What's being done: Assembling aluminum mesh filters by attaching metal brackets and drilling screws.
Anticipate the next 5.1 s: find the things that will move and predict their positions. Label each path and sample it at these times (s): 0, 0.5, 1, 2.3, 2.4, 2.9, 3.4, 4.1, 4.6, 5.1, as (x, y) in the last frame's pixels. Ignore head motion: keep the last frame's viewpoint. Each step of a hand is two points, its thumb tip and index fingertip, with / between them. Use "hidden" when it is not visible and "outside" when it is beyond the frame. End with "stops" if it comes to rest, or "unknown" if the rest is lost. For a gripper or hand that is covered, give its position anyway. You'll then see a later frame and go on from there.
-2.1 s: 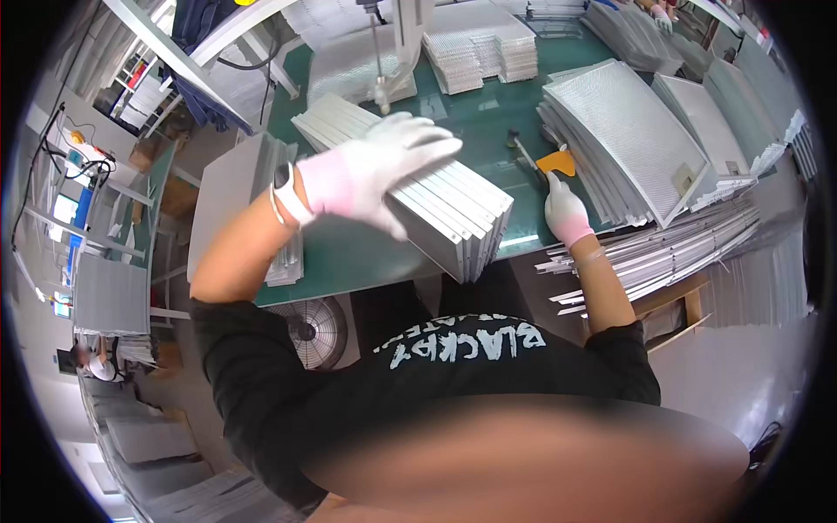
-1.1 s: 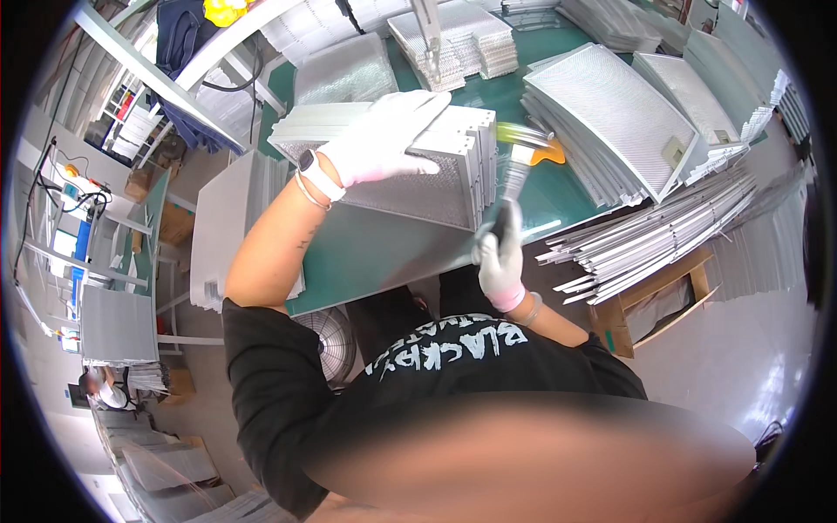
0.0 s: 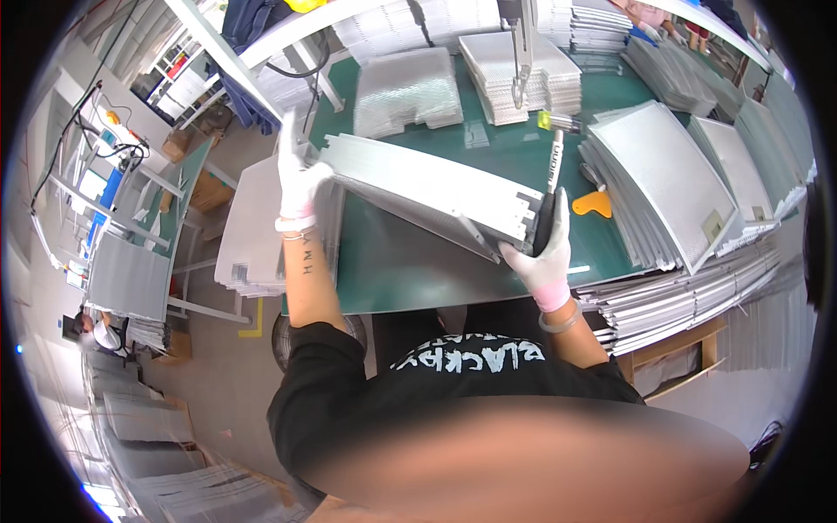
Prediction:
stack of aluminum mesh filters: (429, 196) (430, 201) (429, 208) (454, 198) (454, 196) (446, 195) (452, 181) stops
mallet with black handle and yellow-green tip: (552, 183) (553, 184) (555, 197) (565, 170) (569, 166) (552, 165) (613, 186) (636, 192) (733, 219) (614, 240)
left hand: (340, 165)/(296, 110) (306, 143)/(351, 124) (311, 152)/(342, 136) (364, 205)/(347, 131) (349, 201)/(346, 132) (351, 176)/(340, 118) (506, 208)/(521, 136) (514, 203)/(524, 134) stops
right hand: (505, 245)/(561, 190) (505, 274)/(559, 192) (516, 263)/(542, 213) (543, 253)/(561, 196) (541, 248)/(562, 191) (522, 244)/(549, 188) (615, 248)/(638, 191) (662, 251)/(652, 202) (688, 271)/(712, 219) (636, 303)/(630, 248)

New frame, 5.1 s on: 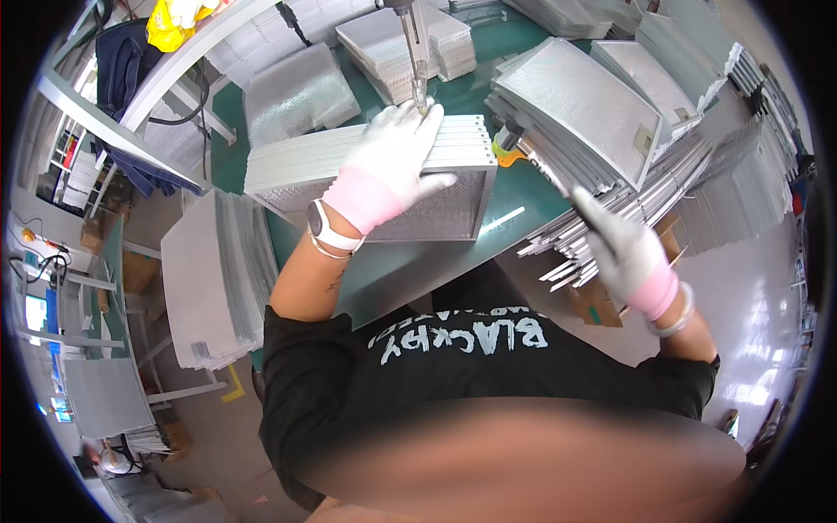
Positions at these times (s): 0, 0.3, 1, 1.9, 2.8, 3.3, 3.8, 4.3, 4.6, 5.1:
stack of aluminum mesh filters: (375, 179) (377, 175) (392, 175) (388, 180) (379, 232) (372, 291) (372, 291) (402, 299) (436, 307) (511, 341)
mallet with black handle and yellow-green tip: (562, 187) (557, 194) (488, 216) (514, 203) (488, 189) (495, 193) stops
left hand: (446, 178)/(437, 106) (449, 174)/(438, 105) (426, 174)/(434, 109) (412, 187)/(426, 119) (410, 264)/(429, 185) (390, 364)/(390, 347) (332, 330)/(308, 309) (387, 367)/(342, 319) (411, 365)/(383, 331) (458, 356)/(424, 303)
right hand: (601, 239)/(581, 190) (586, 253)/(573, 203) (478, 270)/(493, 225) (494, 247)/(511, 207) (503, 221)/(497, 197) (430, 229)/(425, 200) (446, 254)/(435, 209) (483, 301)/(466, 250) (501, 289)/(490, 245) (559, 332)/(551, 284)

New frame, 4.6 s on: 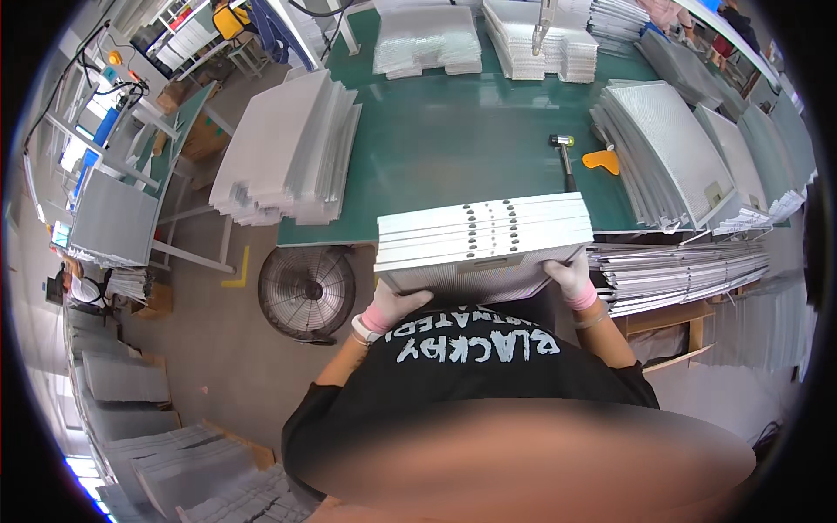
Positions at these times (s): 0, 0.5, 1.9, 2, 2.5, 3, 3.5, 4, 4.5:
stack of aluminum mesh filters: (481, 246) (530, 274) (739, 160) stops
stack of aluminum mesh filters: (670, 150) (670, 150) (670, 150) (670, 150) (670, 150) (670, 146) (673, 152) (675, 161) (665, 177)
left hand: (427, 301)/(417, 258) (483, 297)/(479, 221) (446, 183)/(440, 165) (447, 185)/(442, 167) (516, 165)/(521, 149) (615, 83)/(611, 79) (623, 91)/(621, 95) (628, 93)/(629, 102) (584, 149)/(586, 123)
right hand: (544, 266)/(550, 223) (587, 315)/(601, 251) (766, 195)/(760, 199) (767, 189)/(759, 189) (741, 204)/(749, 210) (689, 207)/(701, 211) (698, 216)/(705, 220) (701, 233)/(709, 226) (682, 296)/(691, 269)

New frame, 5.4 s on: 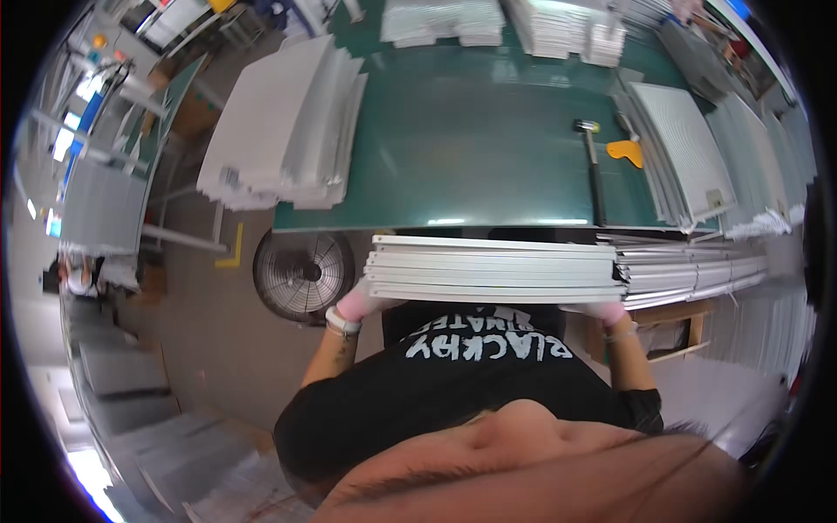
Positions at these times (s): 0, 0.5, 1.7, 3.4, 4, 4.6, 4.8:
stack of aluminum mesh filters: (490, 271) (502, 254) (521, 233) (498, 248) (506, 246) stops
left hand: (405, 298)/(414, 271) (401, 286)/(369, 206) (407, 269)/(393, 237) (405, 267)/(393, 252) (411, 266)/(394, 248) stops
right hand: (558, 300)/(557, 267) (609, 286)/(621, 209) (630, 228)/(616, 193) (525, 278)/(497, 235) (441, 265)/(449, 250) (425, 264)/(435, 250) (421, 262)/(432, 248)

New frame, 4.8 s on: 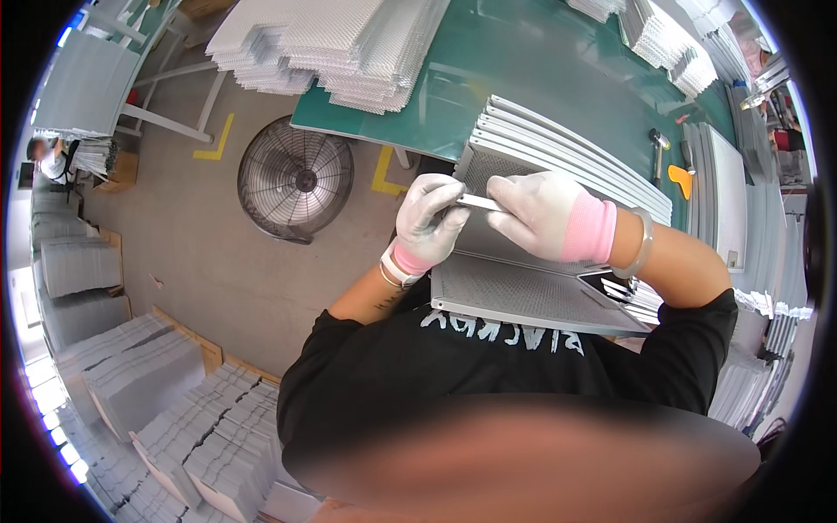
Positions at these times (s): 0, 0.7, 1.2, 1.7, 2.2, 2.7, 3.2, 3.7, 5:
stack of aluminum mesh filters: (552, 218) (550, 216) (551, 211) (548, 213) (546, 209) (537, 206) (524, 214) (523, 217) (530, 204)
left hand: (470, 213)/(461, 185) (462, 218)/(460, 201) (458, 218)/(462, 209) (472, 227)/(462, 207) (449, 245)/(454, 228) (454, 278)/(454, 256) (432, 325)/(447, 295) (426, 329)/(436, 299) (458, 251)/(471, 229)
right hand: (496, 219)/(510, 205) (474, 225)/(487, 205) (481, 235)/(480, 228) (493, 230)/(513, 215) (494, 246)/(512, 232) (498, 280)/(512, 258) (500, 309)/(507, 288) (505, 307)/(507, 291) (502, 261)/(509, 238)

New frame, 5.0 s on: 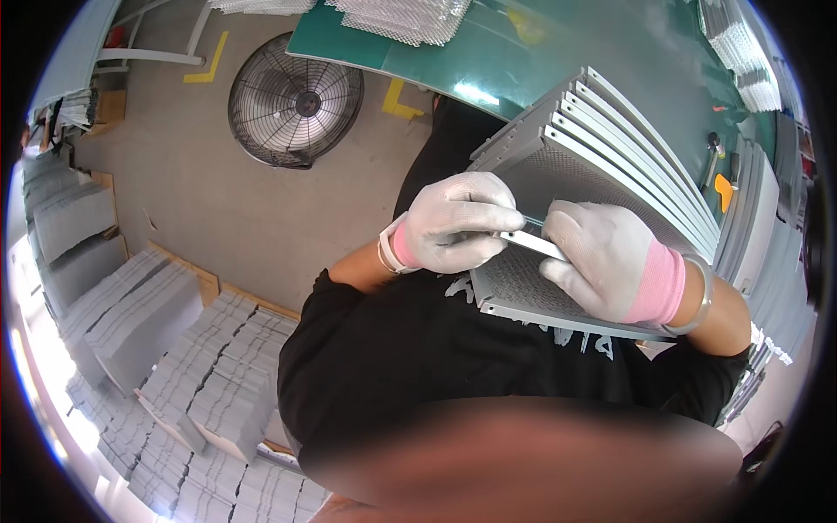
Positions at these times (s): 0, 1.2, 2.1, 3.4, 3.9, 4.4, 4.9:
stack of aluminum mesh filters: (595, 209) (593, 208) (601, 201) (603, 195) (621, 200) (624, 203) (629, 198)
left hand: (496, 240)/(519, 223) (508, 235)/(514, 198) (517, 225)/(526, 192) (514, 195)/(538, 180) (514, 179)/(529, 161) (514, 170)/(520, 146) (533, 157)/(532, 93)
right hand: (549, 269)/(562, 245) (545, 244)/(566, 229) (542, 228)/(562, 209) (650, 249)/(668, 194) (680, 258)/(698, 243) (672, 247)/(691, 237) (691, 243)/(709, 232)

